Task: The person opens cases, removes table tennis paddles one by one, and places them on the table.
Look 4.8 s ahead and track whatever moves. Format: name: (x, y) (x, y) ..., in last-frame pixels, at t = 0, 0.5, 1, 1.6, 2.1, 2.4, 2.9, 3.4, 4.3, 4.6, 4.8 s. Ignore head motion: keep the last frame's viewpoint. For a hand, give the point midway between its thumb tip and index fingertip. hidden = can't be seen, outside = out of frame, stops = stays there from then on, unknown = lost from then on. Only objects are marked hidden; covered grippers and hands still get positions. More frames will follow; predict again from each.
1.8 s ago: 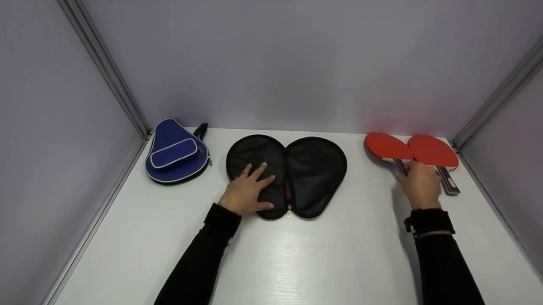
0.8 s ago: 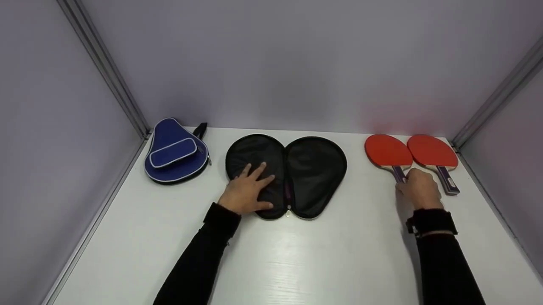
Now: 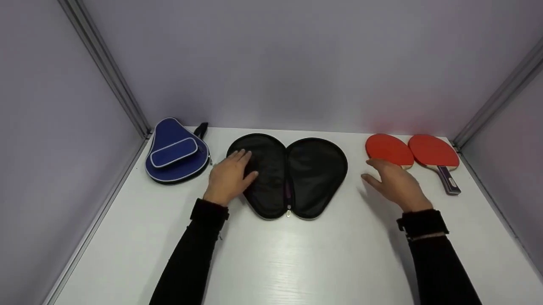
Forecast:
maroon paddle case with black lining: (287, 176) (288, 176) (288, 176) (289, 176) (286, 180) (284, 182) (286, 183) (290, 183) (294, 187) stops
left hand: (255, 162) (235, 157) (236, 154) (241, 143) (250, 139) (252, 140) (273, 148) (285, 155) (294, 164) (294, 167) (294, 169)
right hand: (364, 169) (343, 181) (336, 191) (335, 193) (327, 197) (323, 200) (321, 200) (321, 200) (331, 191) (332, 187) (323, 192)

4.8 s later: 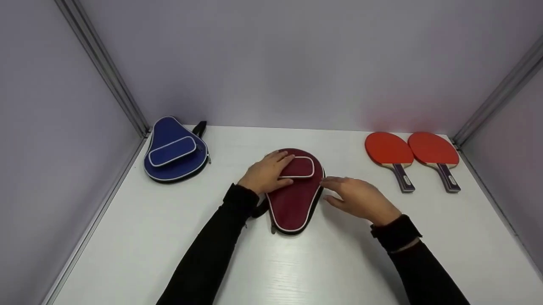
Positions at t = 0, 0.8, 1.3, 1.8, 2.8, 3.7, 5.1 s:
maroon paddle case with black lining: (294, 186) (294, 184) (292, 173) (284, 160) (260, 156) (250, 145) (250, 145)
left hand: (293, 167) (289, 167) (284, 168) (281, 175) (264, 169) (223, 153) (181, 148)
right hand: (323, 190) (299, 215) (296, 198) (290, 183) (312, 182) (337, 189) (338, 190)

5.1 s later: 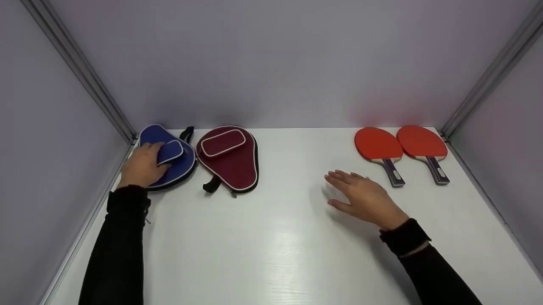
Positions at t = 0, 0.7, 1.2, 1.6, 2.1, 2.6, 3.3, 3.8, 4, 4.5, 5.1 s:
blue paddle case: (165, 157) (180, 161) (210, 163) (241, 169) (275, 181) (285, 190) (287, 189) (289, 189) (293, 192) (277, 183) (283, 187)
left hand: (168, 154) (184, 152) (214, 158) (246, 168) (281, 180) (293, 190) (296, 193) (303, 188) (306, 191) (287, 183) (293, 185)
right hand: (329, 188) (329, 188) (328, 188) (328, 188) (330, 187) (330, 192) (328, 204) (332, 204) (336, 204) (334, 205) (326, 204)

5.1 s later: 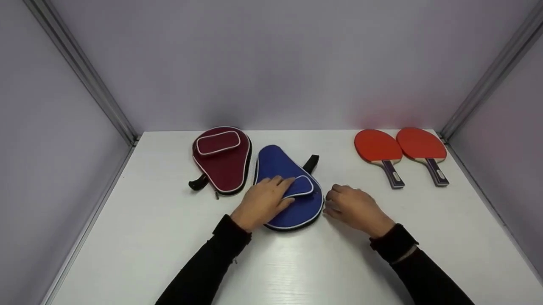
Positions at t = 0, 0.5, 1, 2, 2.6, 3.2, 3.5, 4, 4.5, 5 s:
blue paddle case: (286, 189) (289, 189) (286, 187) (293, 188) (308, 198) (311, 199) (311, 199) (311, 198) (308, 191) (303, 184)
left hand: (295, 187) (298, 187) (296, 185) (308, 186) (322, 198) (314, 205) (304, 207) (299, 205) (298, 196) (296, 190)
right hand: (328, 206) (334, 204) (328, 212) (334, 209) (356, 195) (358, 194) (357, 194) (356, 193) (355, 191) (350, 195)

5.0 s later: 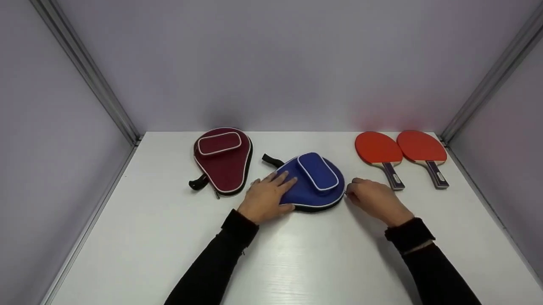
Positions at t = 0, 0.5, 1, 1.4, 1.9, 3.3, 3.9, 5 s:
blue paddle case: (303, 185) (301, 182) (301, 182) (305, 182) (313, 192) (309, 191) (304, 187) (295, 182)
left hand: (296, 191) (296, 188) (297, 189) (302, 195) (313, 213) (316, 217) (313, 212) (305, 203)
right hand: (349, 196) (338, 202) (331, 205) (342, 197) (352, 192) (343, 195) (337, 199) (328, 206)

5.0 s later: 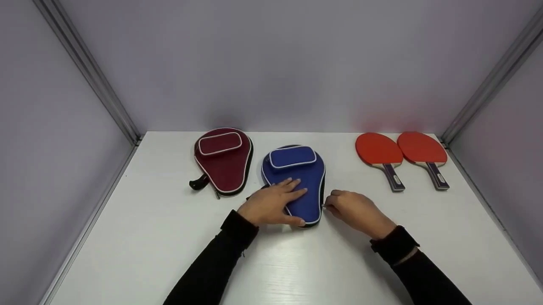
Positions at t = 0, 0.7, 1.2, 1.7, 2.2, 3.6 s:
blue paddle case: (295, 182) (288, 177) (283, 180) (282, 189) (283, 194) (282, 188)
left hand: (306, 203) (301, 197) (301, 197) (305, 203) (303, 207) (293, 196)
right hand: (328, 207) (325, 211) (333, 205) (342, 199) stops

